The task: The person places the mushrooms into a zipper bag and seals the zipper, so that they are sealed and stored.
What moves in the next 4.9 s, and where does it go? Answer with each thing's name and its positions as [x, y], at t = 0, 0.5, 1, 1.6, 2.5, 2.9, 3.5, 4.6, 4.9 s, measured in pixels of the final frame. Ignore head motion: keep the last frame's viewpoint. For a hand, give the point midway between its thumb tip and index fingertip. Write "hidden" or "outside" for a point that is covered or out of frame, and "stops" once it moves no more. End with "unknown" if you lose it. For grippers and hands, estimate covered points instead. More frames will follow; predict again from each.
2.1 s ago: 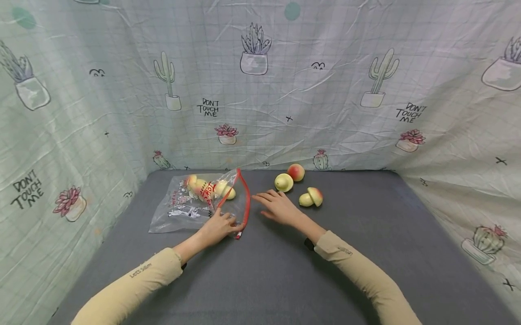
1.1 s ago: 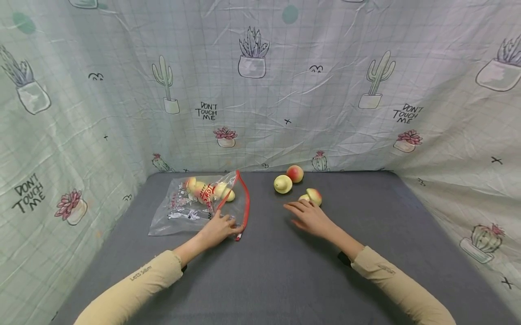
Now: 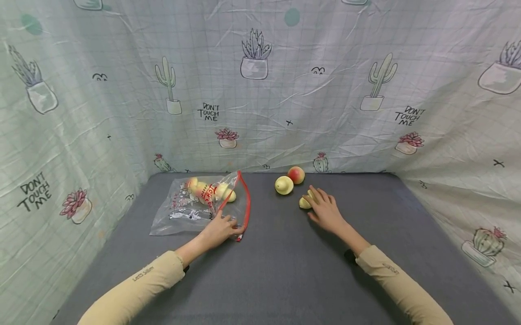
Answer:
yellow and red toy mushroom: [309, 200] [310, 200] [309, 201] [310, 202] [308, 206] [307, 208] [301, 208] [282, 205] [275, 204]
right hand: [305, 206] [304, 203] [303, 203] [304, 206] [303, 210] [300, 210] [293, 209] [275, 211] [269, 211]

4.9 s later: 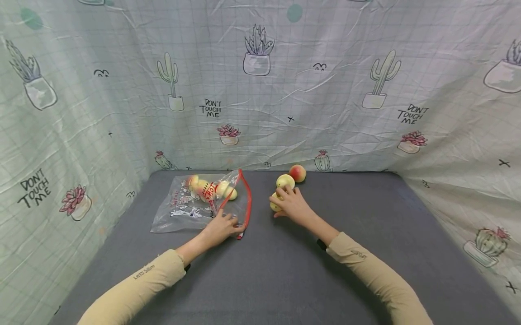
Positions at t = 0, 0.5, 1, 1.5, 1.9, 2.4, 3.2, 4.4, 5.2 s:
yellow and red toy mushroom: [278, 202] [268, 203] [266, 203] [262, 201] [257, 201] [250, 200] [241, 200] stops
right hand: [271, 209] [264, 208] [267, 206] [265, 203] [258, 201] [252, 200] [243, 199] [248, 197] [247, 202]

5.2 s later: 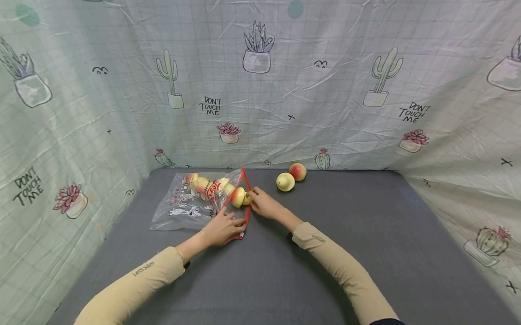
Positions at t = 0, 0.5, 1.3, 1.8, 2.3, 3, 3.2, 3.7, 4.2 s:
yellow and red toy mushroom: [241, 197] [239, 198] [233, 199] [229, 197] [228, 197] [227, 197] [226, 196] [223, 196] [221, 195]
right hand: [247, 201] [246, 203] [241, 206] [237, 206] [237, 209] [234, 210] [232, 209] stops

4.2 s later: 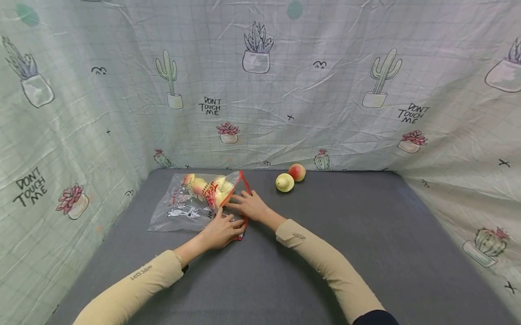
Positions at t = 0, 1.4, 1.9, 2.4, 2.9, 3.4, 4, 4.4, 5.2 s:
right hand: [228, 209] [240, 208] [253, 204] [264, 197] [274, 189] [277, 184] [275, 182] [275, 183] [277, 186]

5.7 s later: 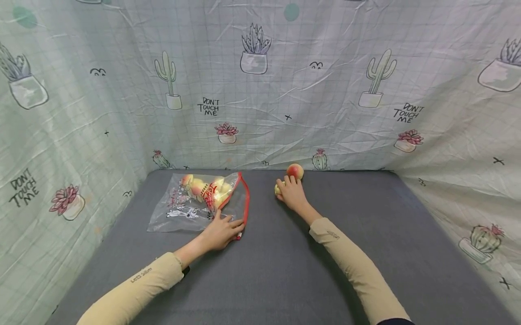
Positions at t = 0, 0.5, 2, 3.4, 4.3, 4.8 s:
yellow and red toy mushroom: [281, 189] [279, 191] [265, 199] [245, 201] [239, 202] [236, 202]
right hand: [277, 189] [276, 190] [263, 199] [246, 201] [241, 203] [238, 203]

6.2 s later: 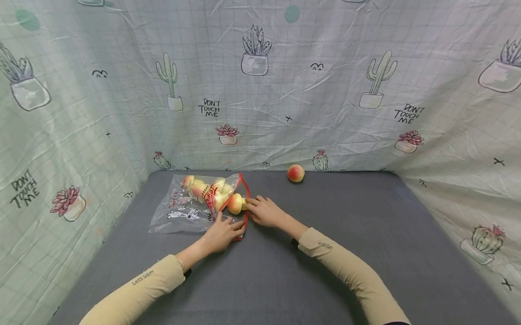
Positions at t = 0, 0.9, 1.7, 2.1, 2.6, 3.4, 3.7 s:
yellow and red toy mushroom: [236, 204] [235, 203] [229, 202] [227, 201] [225, 201] stops
right hand: [245, 211] [243, 212] [238, 210] stops

